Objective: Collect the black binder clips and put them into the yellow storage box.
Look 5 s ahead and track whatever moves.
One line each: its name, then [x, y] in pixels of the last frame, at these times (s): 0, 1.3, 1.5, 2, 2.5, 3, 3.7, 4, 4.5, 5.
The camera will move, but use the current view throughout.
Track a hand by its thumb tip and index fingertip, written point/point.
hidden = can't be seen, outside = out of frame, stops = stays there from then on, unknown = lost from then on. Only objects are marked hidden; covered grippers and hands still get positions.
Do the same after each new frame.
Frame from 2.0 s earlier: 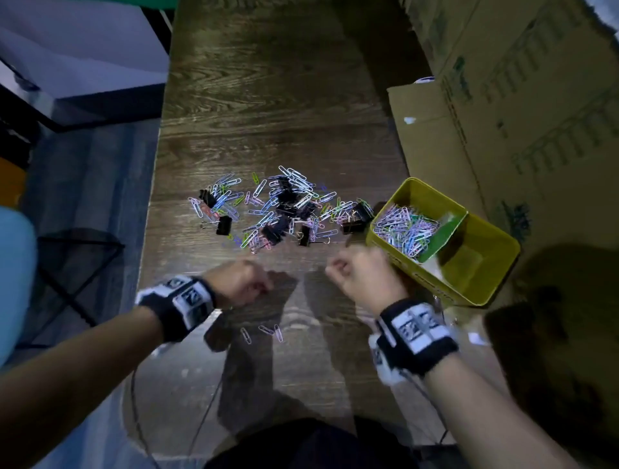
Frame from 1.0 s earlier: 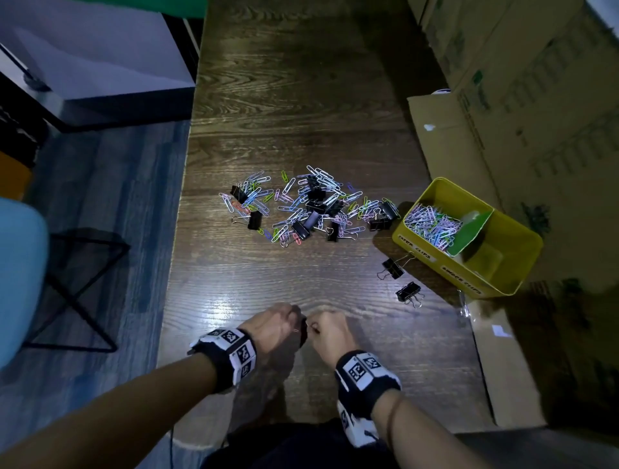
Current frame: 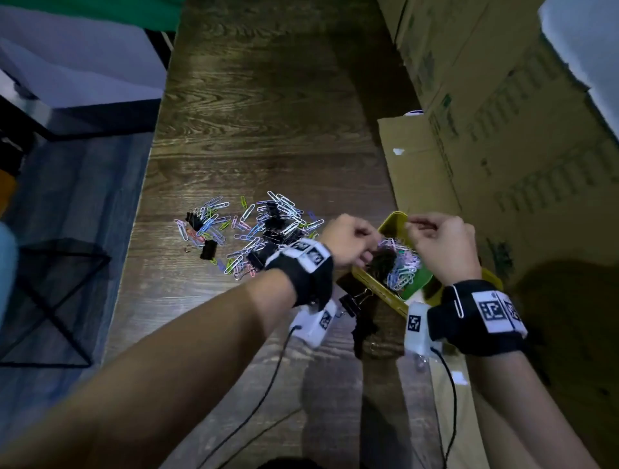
black binder clip: [208, 250] [191, 224] [199, 230] [228, 173] [225, 181] stops
black binder clip: [194, 220] [187, 225] [186, 225] [221, 168] [238, 173] stops
bunch of colored paper clips: hidden hidden hidden hidden hidden hidden [229, 273] [230, 299] [229, 319] [226, 318]
left hand: [378, 239]/[381, 244] [196, 232]/[192, 220] [191, 231]/[190, 227] [225, 173]/[222, 168] [230, 236]/[232, 213] [255, 234]/[259, 209] [217, 273]/[228, 247] [235, 263]/[239, 236] [219, 320]/[234, 291] [219, 327]/[225, 305]
right hand: [411, 224]/[408, 219] [276, 268]/[262, 262] [272, 274]/[262, 263] [293, 289]/[282, 274] [267, 256]/[261, 228] [287, 248]/[284, 218] [228, 305]/[229, 276] [238, 282]/[250, 251] [220, 336]/[240, 291] [231, 327]/[237, 304]

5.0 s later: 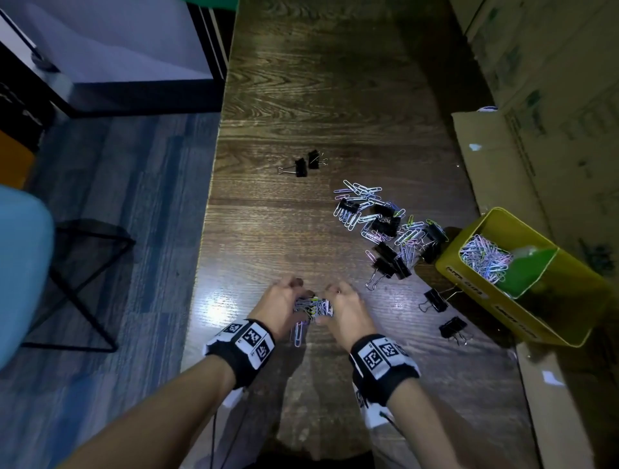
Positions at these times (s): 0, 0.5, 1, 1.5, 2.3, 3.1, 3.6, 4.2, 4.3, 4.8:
bunch of colored paper clips: [311, 308] [313, 305] [412, 264] [510, 255] hidden hidden hidden hidden hidden hidden
bunch of colored paper clips: hidden [353, 313] [466, 295] [561, 234] hidden hidden hidden hidden hidden hidden
small bunch of colored paper clips: hidden hidden hidden hidden [328, 322] [320, 314] [330, 322] [428, 272] [477, 260] [524, 247]
left hand: [306, 316]/[309, 295] [299, 314]/[299, 304] [405, 272]/[410, 261] [485, 262]/[488, 257] [329, 324]/[330, 304] [318, 326]/[320, 307] [322, 320]/[324, 313] [391, 262]/[389, 262] [436, 248]/[432, 249] [496, 258]/[501, 252]
right hand: [318, 317]/[320, 294] [344, 316]/[349, 292] [459, 293]/[473, 268] [550, 237]/[567, 219] [411, 279]/[401, 270] [331, 336]/[323, 318] [331, 328]/[328, 313] [424, 279]/[432, 261] [472, 267]/[483, 248] [517, 242]/[522, 232]

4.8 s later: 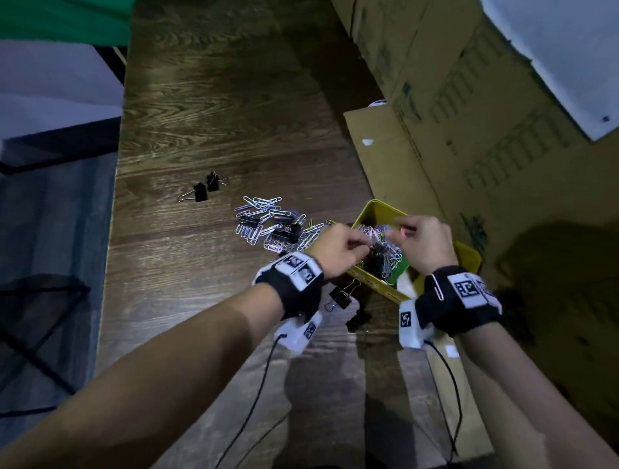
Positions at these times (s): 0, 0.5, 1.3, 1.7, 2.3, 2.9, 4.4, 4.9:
black binder clip: hidden hidden [232, 220] [202, 237] [199, 232] [197, 227] stops
black binder clip: hidden hidden [249, 208] [249, 208] [246, 208] [205, 207] stops
black binder clip: hidden hidden [292, 235] [292, 235] [292, 235] [293, 234] [274, 173] [274, 173]
black binder clip: [287, 259] [287, 259] [287, 259] [287, 259] [287, 259] [287, 259] [287, 266] [295, 198]
black binder clip: [287, 275] [287, 275] [287, 275] [287, 275] [288, 273] [289, 275] [340, 303] hidden
left hand: [367, 249]/[375, 243] [275, 249]/[296, 216] [238, 231]/[240, 216] [205, 252]/[207, 232] [245, 210]/[247, 209] [293, 237]/[294, 214] [293, 280]/[291, 262] [295, 204]/[297, 195]
right hand: [386, 231]/[395, 219] [357, 266]/[341, 231] [329, 264]/[324, 237] [343, 277]/[345, 276] [294, 272]/[293, 259] [290, 287]/[295, 268] [350, 308]/[350, 302] [328, 259]/[326, 222]

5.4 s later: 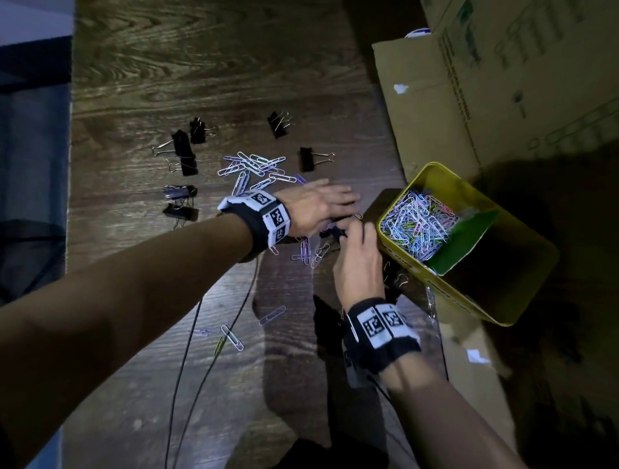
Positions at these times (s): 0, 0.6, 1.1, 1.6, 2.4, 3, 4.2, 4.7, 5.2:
pile of colored paper clips: hidden [283, 247] [275, 252] [234, 336] [247, 330] [240, 334] [491, 221] hidden hidden
bunch of colored paper clips: hidden hidden hidden hidden hidden hidden [281, 465] [281, 465] [231, 410]
left hand: [334, 219]/[357, 207] [266, 178]/[262, 145] [275, 248]/[285, 218] [228, 335]/[246, 306] [233, 315]/[220, 283] [242, 344]/[240, 318] [452, 222]/[446, 221] [305, 247]/[312, 246] [246, 375]/[249, 327]
right hand: [345, 248]/[339, 230] [333, 287]/[328, 261] [285, 226]/[292, 192] [250, 327]/[254, 285] [261, 311]/[272, 272] [252, 343]/[248, 313] [485, 220]/[502, 200] [411, 197]/[417, 179] [248, 382]/[273, 318]

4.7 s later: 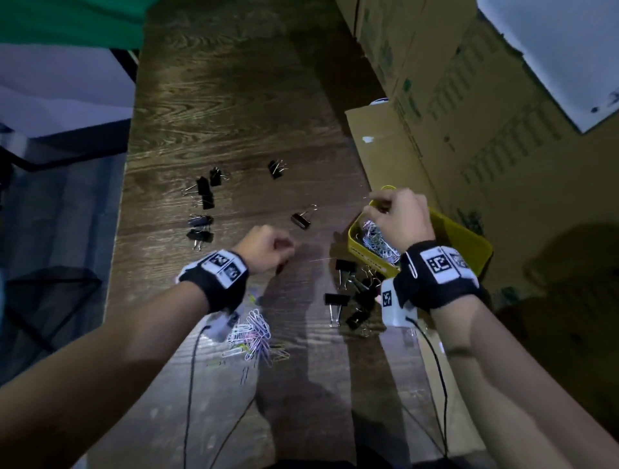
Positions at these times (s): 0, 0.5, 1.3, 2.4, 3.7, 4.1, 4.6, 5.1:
bunch of colored paper clips: [251, 338] [233, 345] [220, 336] [402, 196] hidden hidden hidden hidden
left hand: [293, 252]/[298, 252] [246, 362]/[250, 325] [238, 338]/[237, 329] [372, 218]/[379, 216] [259, 365]/[256, 324] [251, 363]/[256, 313] [253, 363]/[256, 355] [254, 336]/[260, 327]
right hand: [365, 206]/[369, 195] [248, 367]/[269, 314] [261, 336]/[262, 325] [393, 207]/[402, 196] [267, 365]/[256, 329] [259, 361]/[265, 325] [272, 353]/[268, 353] [264, 338]/[269, 335]

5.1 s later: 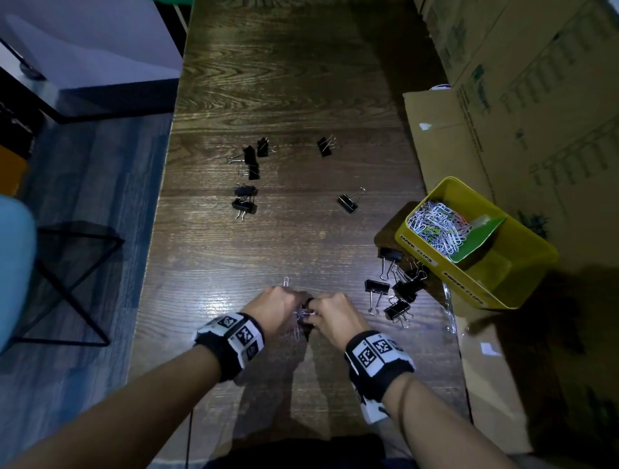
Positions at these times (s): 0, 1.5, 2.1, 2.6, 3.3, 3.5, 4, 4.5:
few colored paper clips: hidden [298, 322] [292, 328] [290, 327] [291, 332] [286, 330] [306, 320] [307, 321]
left hand: [295, 312]/[300, 304] [323, 234]/[333, 235] [272, 327]/[288, 310] [287, 334]/[288, 330] [288, 331]/[287, 330] [281, 329]/[281, 324] [283, 357]/[275, 328] [272, 342]/[289, 329]
right hand: [306, 316]/[309, 314] [360, 303]/[353, 296] [310, 334]/[303, 324] [298, 335]/[302, 325] [305, 334]/[303, 325] [305, 330]/[301, 330] [314, 324]/[315, 326] [313, 324]/[318, 326]

